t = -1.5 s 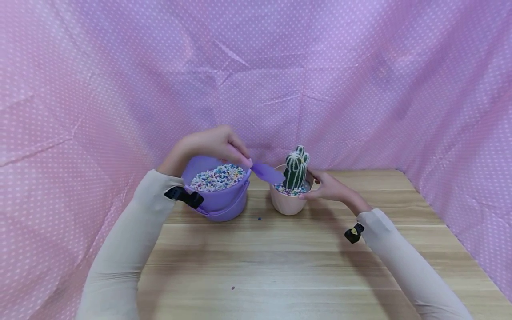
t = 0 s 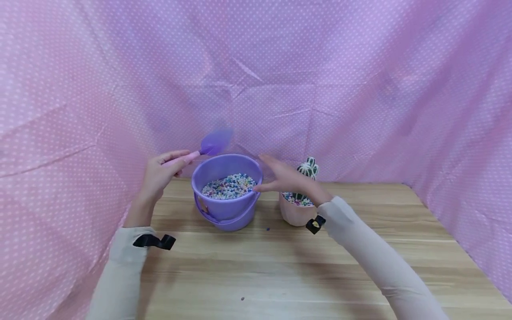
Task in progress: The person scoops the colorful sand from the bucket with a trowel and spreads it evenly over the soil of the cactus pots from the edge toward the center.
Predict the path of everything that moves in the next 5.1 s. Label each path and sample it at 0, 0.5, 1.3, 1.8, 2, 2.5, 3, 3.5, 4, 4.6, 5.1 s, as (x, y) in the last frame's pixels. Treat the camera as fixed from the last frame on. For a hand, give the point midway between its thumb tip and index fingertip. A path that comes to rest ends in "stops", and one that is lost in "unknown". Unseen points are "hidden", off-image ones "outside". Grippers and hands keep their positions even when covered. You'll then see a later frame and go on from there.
purple trowel with pink handle: (206, 149) (208, 167) (211, 181) (215, 176) (215, 176) (213, 178) (219, 180) (218, 181) (220, 182) (219, 182) (224, 182)
left hand: (186, 157) (196, 164) (198, 172) (205, 170) (206, 169) (204, 176) (210, 178) (210, 180) (206, 181) (208, 184) (213, 185)

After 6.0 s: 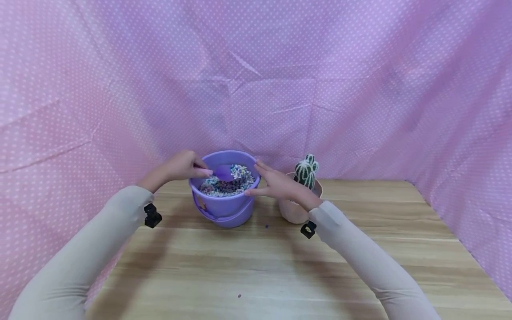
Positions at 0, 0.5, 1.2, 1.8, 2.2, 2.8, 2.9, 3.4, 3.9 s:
purple trowel with pink handle: (218, 173) (215, 171) (211, 164) (215, 164) (222, 166) (237, 165) (239, 167) (249, 173) (261, 182)
left hand: (206, 176) (202, 173) (198, 167) (202, 166) (209, 168) (224, 169) (227, 170) (237, 178) (248, 185)

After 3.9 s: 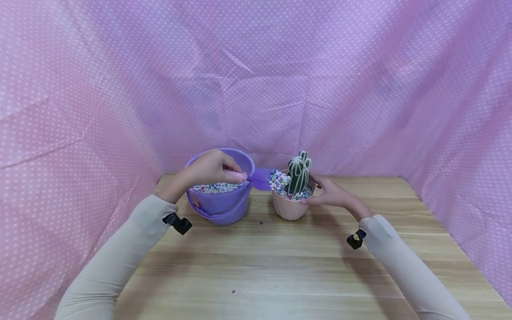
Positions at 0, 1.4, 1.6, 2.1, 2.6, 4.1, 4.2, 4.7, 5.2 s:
purple trowel with pink handle: (254, 179) (278, 189) (280, 191) (283, 192) (284, 193) (288, 193) stops
left hand: (241, 182) (268, 194) (271, 194) (273, 196) (275, 197) (276, 196) (276, 196) (277, 195) (279, 193)

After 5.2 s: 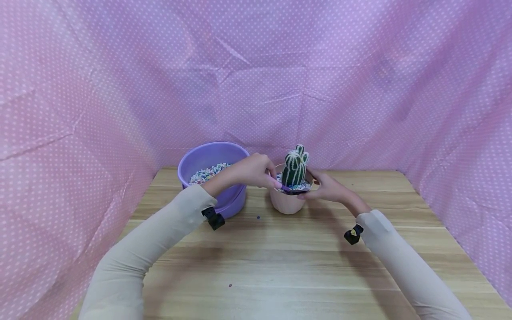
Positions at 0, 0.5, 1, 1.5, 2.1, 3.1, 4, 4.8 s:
purple trowel with pink handle: (285, 188) (282, 185) (278, 183) (280, 180) (276, 178) (248, 161) (213, 152) (191, 162)
left hand: (275, 188) (272, 185) (265, 180) (267, 177) (262, 175) (229, 160) (194, 155) (179, 159)
right hand: (298, 181) (298, 182) (299, 181) (299, 181) (299, 180) (300, 180) (306, 153) (246, 160)

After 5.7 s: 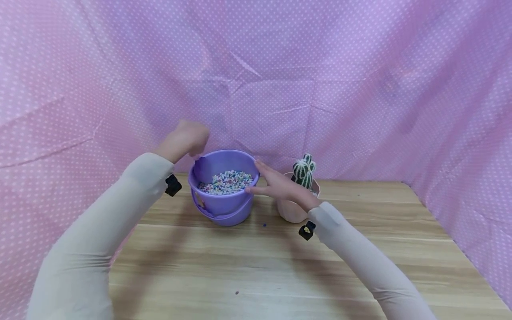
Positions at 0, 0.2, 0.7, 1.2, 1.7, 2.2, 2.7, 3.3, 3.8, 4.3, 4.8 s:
purple trowel with pink handle: (198, 162) (204, 166) (200, 170) (205, 174) (205, 177) (210, 177) (210, 179) (216, 179) (218, 179) (216, 176) (216, 172)
left hand: (190, 151) (197, 156) (190, 167) (194, 171) (196, 177) (200, 176) (201, 180) (207, 181) (206, 179) (204, 177) (203, 174)

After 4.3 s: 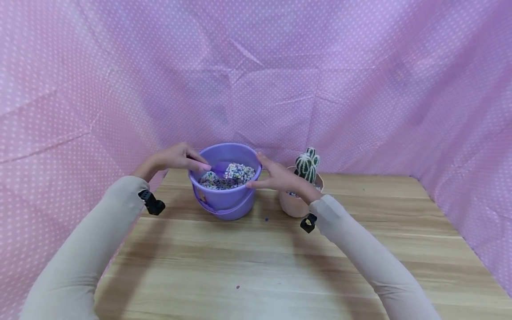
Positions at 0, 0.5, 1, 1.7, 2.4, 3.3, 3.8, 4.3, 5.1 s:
purple trowel with pink handle: (216, 169) (216, 165) (215, 161) (212, 157) (213, 154) (233, 161) (246, 169) (252, 163) (261, 157)
left hand: (204, 170) (203, 167) (201, 162) (197, 158) (198, 155) (218, 162) (230, 170) (239, 165) (249, 155)
right hand: (250, 167) (250, 168) (249, 167) (249, 167) (249, 167) (281, 184) (311, 188) (316, 183) (310, 184)

